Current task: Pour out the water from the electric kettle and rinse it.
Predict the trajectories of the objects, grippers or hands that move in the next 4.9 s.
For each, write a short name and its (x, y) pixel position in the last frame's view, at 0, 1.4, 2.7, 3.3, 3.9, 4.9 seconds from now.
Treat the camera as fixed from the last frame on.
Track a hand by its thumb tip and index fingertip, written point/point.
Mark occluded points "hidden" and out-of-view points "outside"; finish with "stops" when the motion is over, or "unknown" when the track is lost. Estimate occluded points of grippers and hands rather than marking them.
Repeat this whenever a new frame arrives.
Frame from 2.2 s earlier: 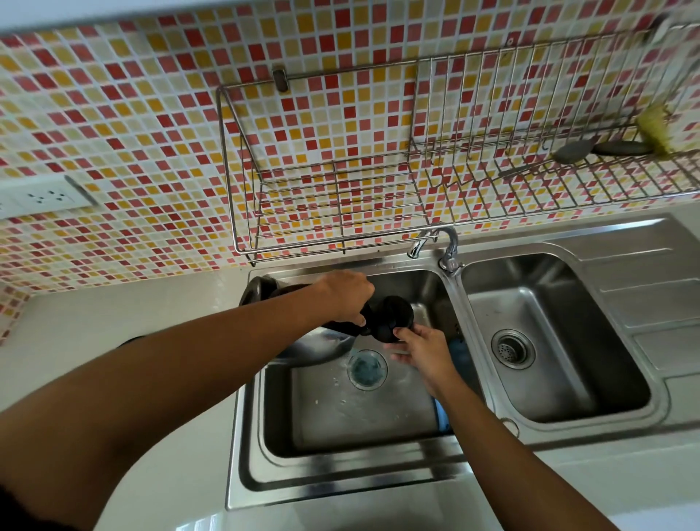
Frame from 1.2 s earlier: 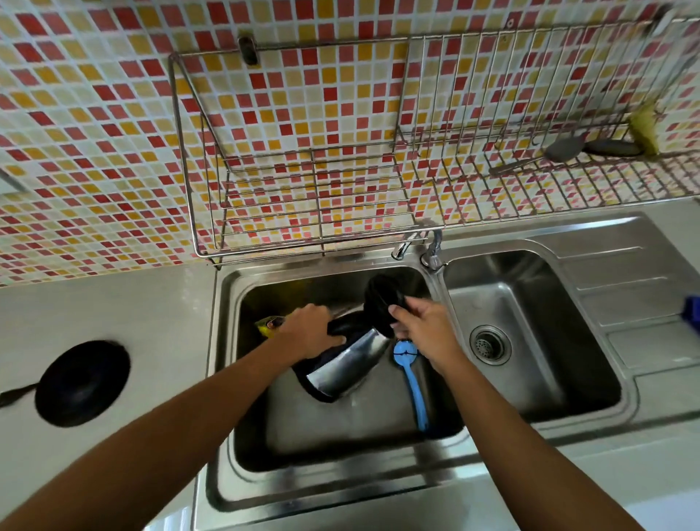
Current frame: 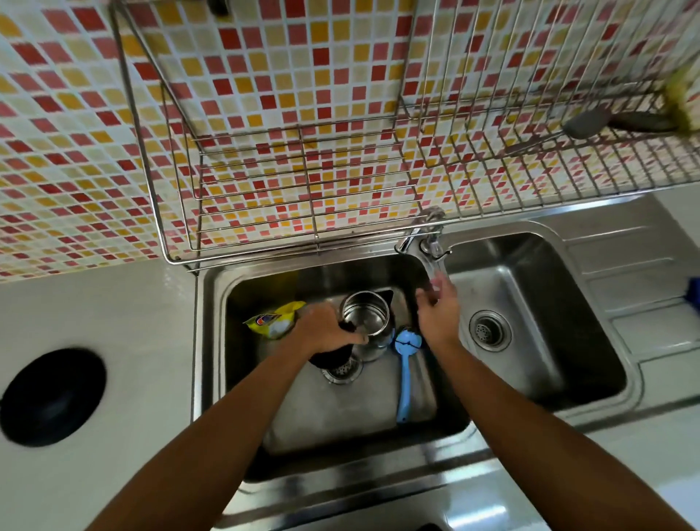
steel electric kettle with black handle and lid: (364, 325) (417, 311) (399, 320) (401, 333) (387, 330) (398, 329)
left hand: (370, 343)/(340, 332) (367, 328)/(357, 331) (379, 325)/(356, 324) (399, 334)/(371, 318) (394, 309)/(364, 298) (385, 306)/(361, 303)
right hand: (420, 290)/(439, 269) (456, 323)/(452, 321) (433, 340)/(415, 341) (437, 345)/(409, 352) (425, 345)/(402, 355) (442, 330)/(422, 349)

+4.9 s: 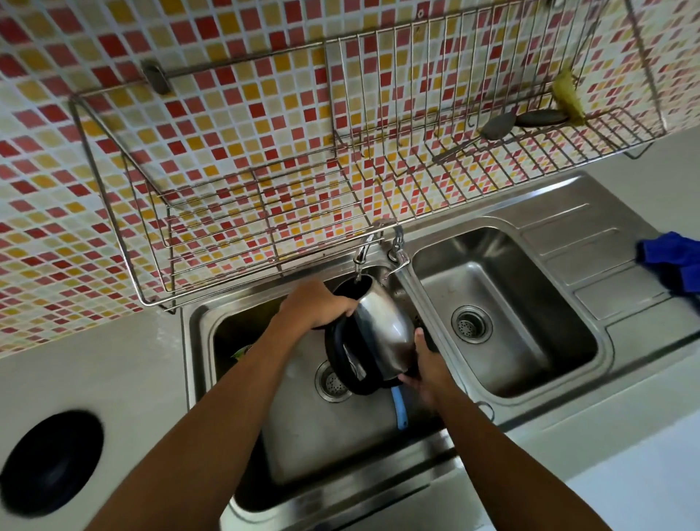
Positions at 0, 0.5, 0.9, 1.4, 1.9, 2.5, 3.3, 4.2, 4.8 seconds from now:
steel electric kettle with black handle and lid: (373, 334) (362, 336) (364, 345) (351, 338) (339, 341) (343, 341) (351, 338) (333, 353) (264, 404)
left hand: (353, 313)/(332, 314) (344, 311)/(326, 315) (354, 358)/(333, 347) (344, 360)/(324, 348) (329, 372)/(311, 355) (336, 368)/(318, 353) (301, 332)/(303, 335) (319, 367)/(310, 366) (293, 346)/(261, 365)
right hand: (415, 329)/(403, 351) (403, 339)/(391, 358) (401, 365)/(395, 378) (405, 301)/(396, 302) (388, 295)/(383, 288) (391, 282)/(383, 277) (381, 312)/(373, 299) (338, 316)/(336, 315) (329, 335)/(323, 327)

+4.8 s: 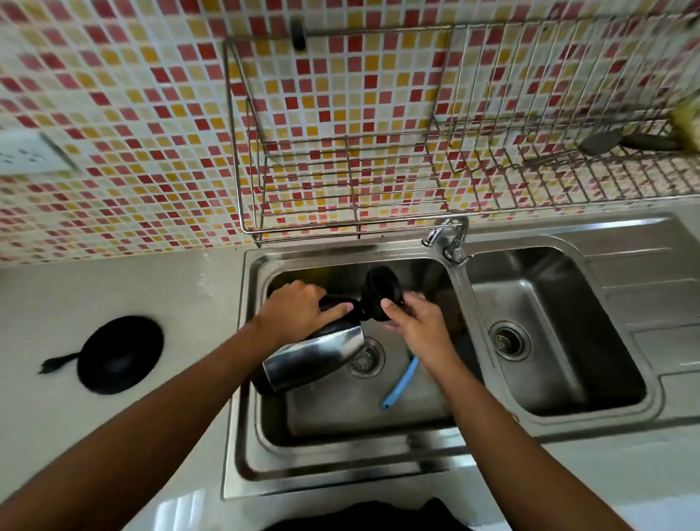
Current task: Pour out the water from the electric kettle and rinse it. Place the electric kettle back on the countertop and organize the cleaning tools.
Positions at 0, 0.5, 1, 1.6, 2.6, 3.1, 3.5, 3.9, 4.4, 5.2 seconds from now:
steel electric kettle with black handle and lid: (314, 348) (300, 343) (308, 333) (307, 305) (350, 335) (206, 311) (90, 331) (115, 333) (96, 336) (96, 336)
blue dish brush: (402, 381) (402, 381) (402, 381) (402, 381) (402, 381) (402, 381) (402, 381) (402, 381) (402, 381) (410, 366)
left hand: (351, 304)/(317, 315) (361, 303)/(323, 296) (382, 309)/(352, 288) (398, 308)/(375, 284) (305, 308)/(301, 294) (26, 324)/(56, 312) outside outside (92, 328)/(94, 310) (285, 307)/(289, 307)
right hand: (385, 304)/(380, 295) (390, 305)/(385, 301) (412, 310)/(401, 314) (418, 320)/(403, 324) (404, 305)/(399, 306) (132, 288)/(159, 272) outside/(29, 283) (28, 309)/(68, 292) (174, 338)/(169, 335) (394, 372)/(418, 373)

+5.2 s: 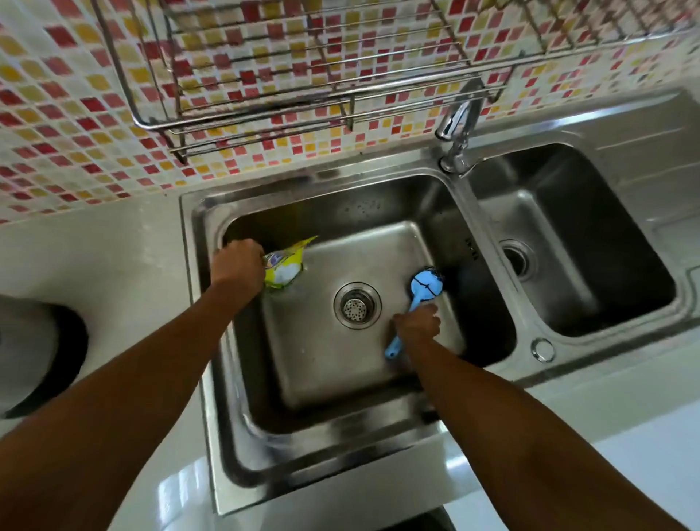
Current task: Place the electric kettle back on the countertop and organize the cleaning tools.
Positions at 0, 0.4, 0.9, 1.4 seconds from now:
yellow-green dish soap pouch: (283, 266) (304, 264) outside outside
blue dish brush: (416, 307) (453, 239) (511, 184) outside
left hand: (252, 262)/(257, 261) (288, 254)/(281, 257) outside outside
right hand: (397, 316)/(423, 313) (427, 270)/(430, 269) (477, 223)/(478, 212) (473, 58)/(478, 24)

